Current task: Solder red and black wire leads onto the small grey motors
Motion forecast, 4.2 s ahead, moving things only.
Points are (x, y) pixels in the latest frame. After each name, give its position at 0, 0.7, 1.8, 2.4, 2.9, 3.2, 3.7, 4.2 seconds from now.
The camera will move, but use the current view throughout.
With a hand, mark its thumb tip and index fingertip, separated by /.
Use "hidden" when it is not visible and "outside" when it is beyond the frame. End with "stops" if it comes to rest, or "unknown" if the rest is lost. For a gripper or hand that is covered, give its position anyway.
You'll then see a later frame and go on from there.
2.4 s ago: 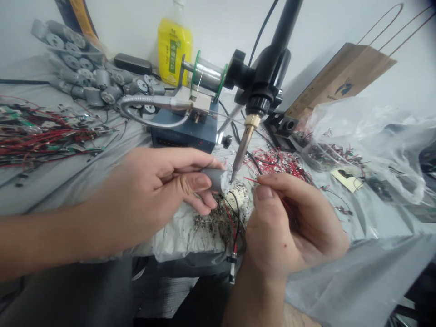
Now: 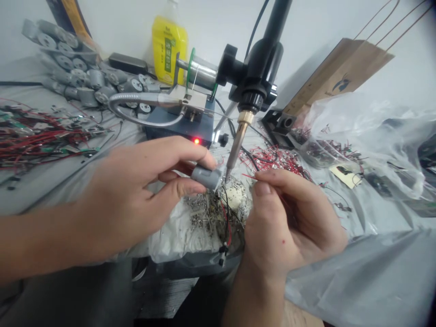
short red wire lead: (253, 178) (252, 176) (253, 176) (253, 174) (249, 180) (246, 183) stops
left hand: (192, 166)/(208, 165) (196, 170)/(212, 165) (202, 177)/(214, 163) (199, 170)/(214, 163) stops
right hand: (258, 180)/(255, 179) (258, 179)/(255, 174) (262, 176)/(256, 174) (260, 177)/(256, 174) (257, 180)/(253, 181) (256, 185)/(251, 187) stops

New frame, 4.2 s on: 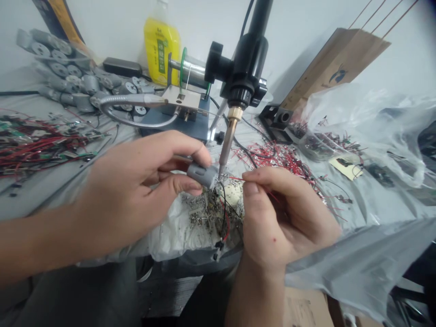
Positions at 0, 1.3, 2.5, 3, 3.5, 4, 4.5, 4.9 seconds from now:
small grey motor with attached leads: (202, 175) (188, 191) stops
short red wire lead: (239, 179) (290, 169) (282, 167) (281, 166) (283, 166) (283, 164) (282, 165) (280, 166)
flexible solder feed tube with metal nozzle: (114, 99) (114, 99) (128, 150) (127, 152) (130, 154) (132, 153) (135, 156) (136, 156)
right hand: (248, 180)/(243, 182) (295, 174)/(292, 172) (290, 172)/(287, 166) (291, 172)/(288, 166) (292, 169)/(288, 164) (290, 170)/(288, 162) (287, 168)/(287, 162) (288, 169)/(284, 164)

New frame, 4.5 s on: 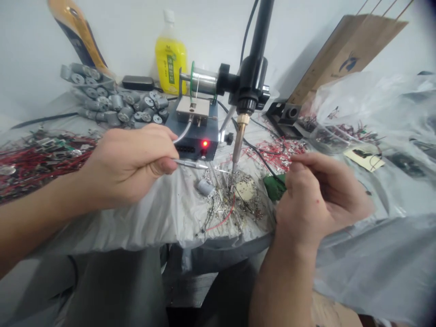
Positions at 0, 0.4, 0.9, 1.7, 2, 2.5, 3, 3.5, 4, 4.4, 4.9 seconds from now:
small grey motor with attached leads: (205, 188) (205, 188) (205, 188) (205, 188) (205, 188) (203, 192) (211, 171) (215, 168) (216, 172) stops
short red wire lead: (289, 159) (287, 160) (286, 159) (303, 161) (307, 168) (303, 161) (265, 158) (260, 161) (257, 166) (249, 169) (246, 173)
flexible solder feed tube with metal nozzle: (164, 160) (165, 159) (162, 157) (149, 113) stops
left hand: (177, 162)/(165, 174) (179, 164)/(168, 174) (176, 161)/(165, 176) (151, 170)/(154, 157) (196, 191)/(213, 184) (202, 192)/(208, 188) (208, 178)/(212, 167) (210, 178)/(214, 159) (211, 181)/(216, 164) stops
right hand: (294, 161)/(293, 156) (295, 162)/(290, 158) (293, 162)/(290, 157) (310, 169)/(305, 165) (316, 174)/(313, 170) (314, 165)/(307, 161) (271, 165)/(268, 159) (265, 164)/(260, 160) (263, 169)/(260, 162) (257, 172)/(250, 169) (253, 174)/(247, 173)

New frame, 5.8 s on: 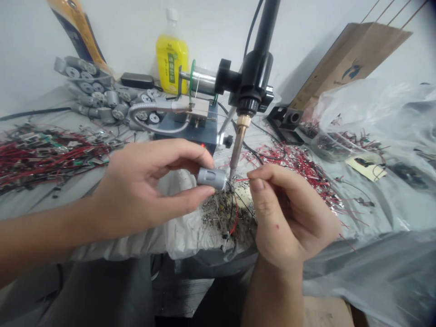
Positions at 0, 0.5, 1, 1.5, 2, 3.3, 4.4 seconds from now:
short red wire lead: (245, 178) (243, 177) (241, 179) (239, 179) (239, 180) stops
right hand: (252, 181)/(248, 179) (249, 181)/(244, 180) (249, 181)/(244, 181) (247, 182)/(241, 182) (246, 181)/(242, 182) (247, 185)/(240, 188) (248, 186)/(245, 189)

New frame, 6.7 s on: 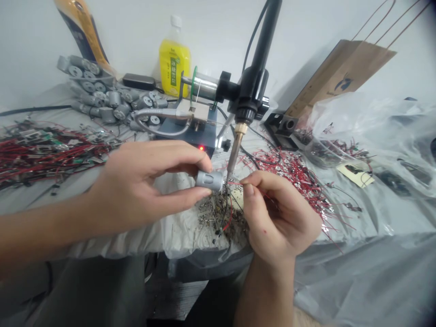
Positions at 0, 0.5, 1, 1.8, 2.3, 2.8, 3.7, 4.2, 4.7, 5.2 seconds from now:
left hand: (209, 187)/(210, 173) (205, 184)/(209, 172) (205, 182)/(210, 170) (205, 182)/(210, 169) (203, 183)/(210, 171) (202, 185)/(208, 170) (202, 183)/(208, 169) (209, 180)/(212, 167) (206, 178)/(211, 167) (206, 176)/(209, 165)
right hand: (245, 185)/(240, 189) (246, 185)/(240, 190) (247, 184)/(242, 185) (246, 185)/(241, 189) (243, 188)/(238, 193) (245, 187)/(239, 191) (251, 183)/(245, 185) (250, 182)/(246, 181) (248, 183)/(245, 182) (247, 182)/(240, 186)

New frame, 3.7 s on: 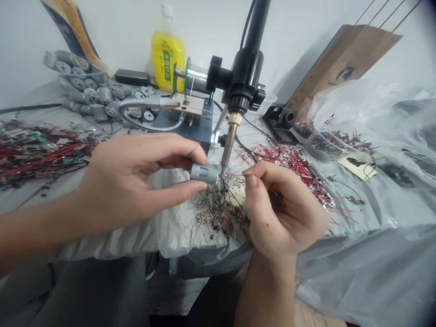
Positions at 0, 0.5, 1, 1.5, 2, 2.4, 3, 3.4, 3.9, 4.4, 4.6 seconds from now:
small grey motor with attached leads: (204, 174) (206, 171) (205, 172) (204, 172) (204, 172) (203, 171) (204, 175) (204, 177) (205, 183) (204, 182) (202, 174)
short red wire lead: (238, 175) (239, 172) (237, 174) (235, 175) (234, 174) (233, 174) (232, 175) (232, 176) (232, 177) (231, 177) (227, 179)
left hand: (197, 179)/(202, 165) (203, 176)/(206, 162) (200, 174)/(204, 163) (200, 173)/(203, 160) (200, 172)/(203, 160) (201, 174)/(204, 162) (196, 180)/(206, 165) (196, 180)/(206, 168) (199, 187)/(201, 175) (198, 184)/(202, 177) (194, 177)/(199, 169)
right hand: (248, 178)/(241, 180) (247, 177)/(242, 176) (244, 178)/(241, 177) (244, 178)/(237, 182) (242, 178)/(235, 183) (242, 177)/(234, 183) (239, 180)/(233, 183) (240, 180)/(233, 183) (239, 179)/(233, 184) (238, 180)/(233, 184) (235, 181)/(230, 189)

